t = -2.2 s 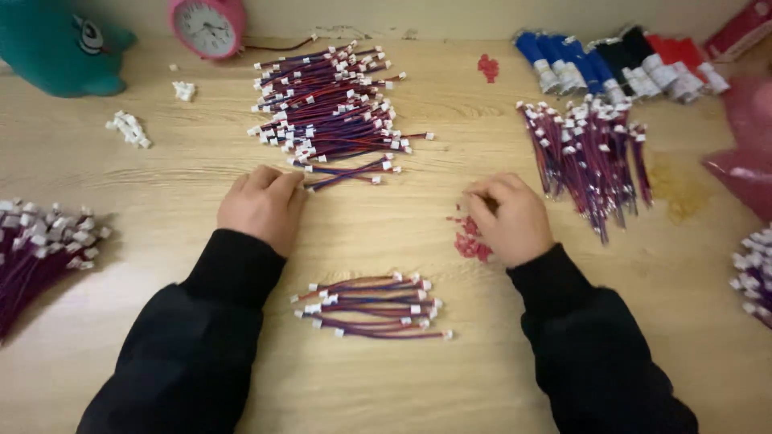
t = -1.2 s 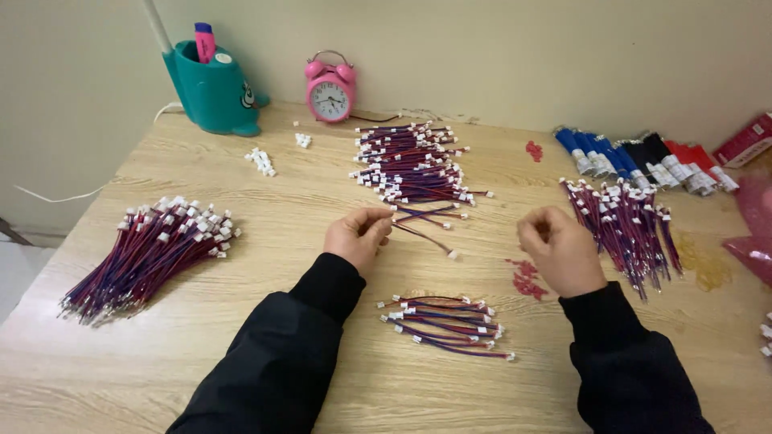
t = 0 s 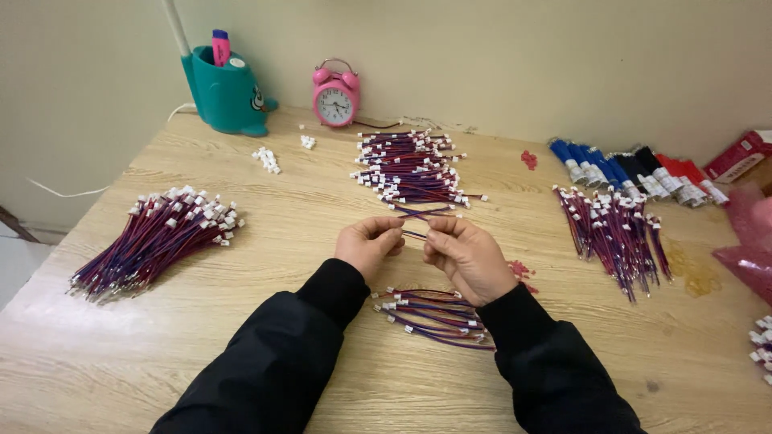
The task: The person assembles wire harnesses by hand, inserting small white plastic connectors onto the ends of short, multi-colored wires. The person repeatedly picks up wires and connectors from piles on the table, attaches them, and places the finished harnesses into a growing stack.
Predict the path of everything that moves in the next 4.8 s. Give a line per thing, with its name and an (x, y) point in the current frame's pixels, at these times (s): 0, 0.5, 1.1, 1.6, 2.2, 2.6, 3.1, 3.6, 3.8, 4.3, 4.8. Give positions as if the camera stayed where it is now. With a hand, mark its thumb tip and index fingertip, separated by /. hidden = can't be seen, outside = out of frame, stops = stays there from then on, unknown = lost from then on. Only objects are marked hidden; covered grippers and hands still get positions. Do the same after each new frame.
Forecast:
left hand: (402, 231)/(402, 222) (398, 230)/(398, 223) (406, 228)/(405, 221) (409, 228)/(404, 214) (410, 230)/(403, 215) (409, 228)/(402, 214) (417, 234)/(412, 216) (417, 233)/(411, 213) (417, 234)/(411, 213) (417, 237)/(410, 212) (424, 241)/(422, 214)

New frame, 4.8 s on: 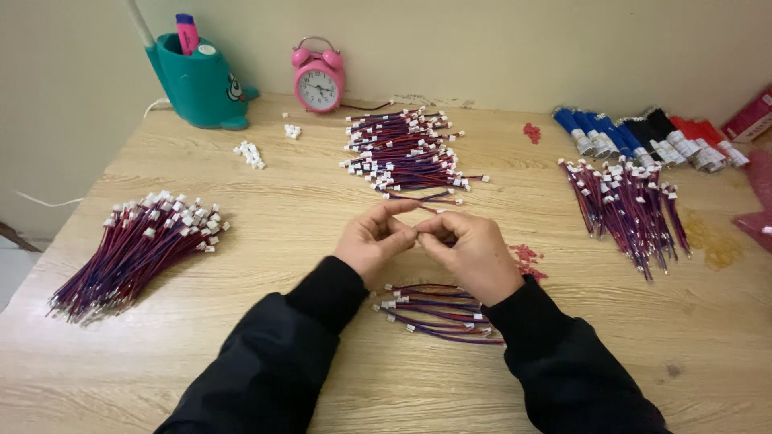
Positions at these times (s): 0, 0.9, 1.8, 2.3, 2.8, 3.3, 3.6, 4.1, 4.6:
red and blue wire with white connectors: (423, 234) (413, 283) stops
red and blue wire with white connectors: (425, 198) (421, 196) (410, 214) (399, 216) (404, 222) (406, 222) (402, 224) (404, 229) (405, 232)
left hand: (419, 233)/(415, 203) (382, 212)/(382, 204) (383, 219)/(381, 211) (383, 218)/(378, 203) (388, 223)/(382, 203) (390, 225)/(383, 202) (390, 226)/(383, 201) (393, 231)/(385, 202) (397, 232)/(390, 203)
right hand: (422, 239)/(415, 229) (504, 246)/(511, 243) (433, 217)/(428, 210) (402, 225)/(402, 205) (396, 227)/(395, 220) (395, 231)/(397, 223) (390, 229)/(388, 224) (393, 234)/(391, 231) (407, 239)/(400, 231)

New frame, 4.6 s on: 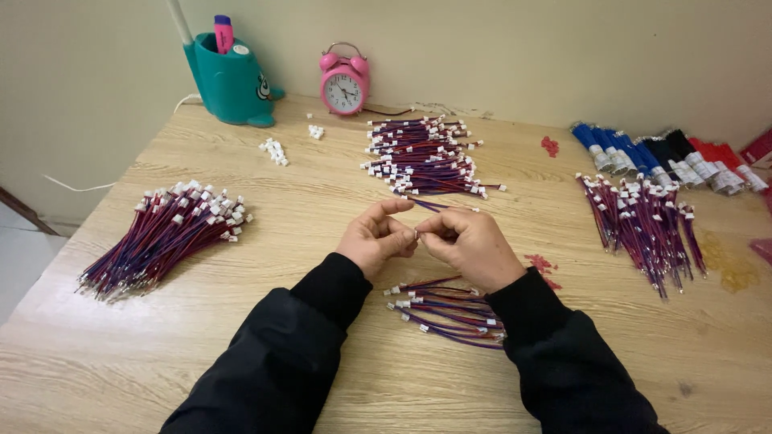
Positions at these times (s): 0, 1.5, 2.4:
red and blue wire with white connectors: (423, 234) (432, 274) (432, 274)
red and blue wire with white connectors: (427, 206) (418, 206) (422, 238)
left hand: (415, 234)/(410, 206) (383, 221)/(383, 196) (390, 210)/(391, 214)
right hand: (426, 241)/(420, 233) (439, 210)/(443, 200) (526, 220)/(527, 222)

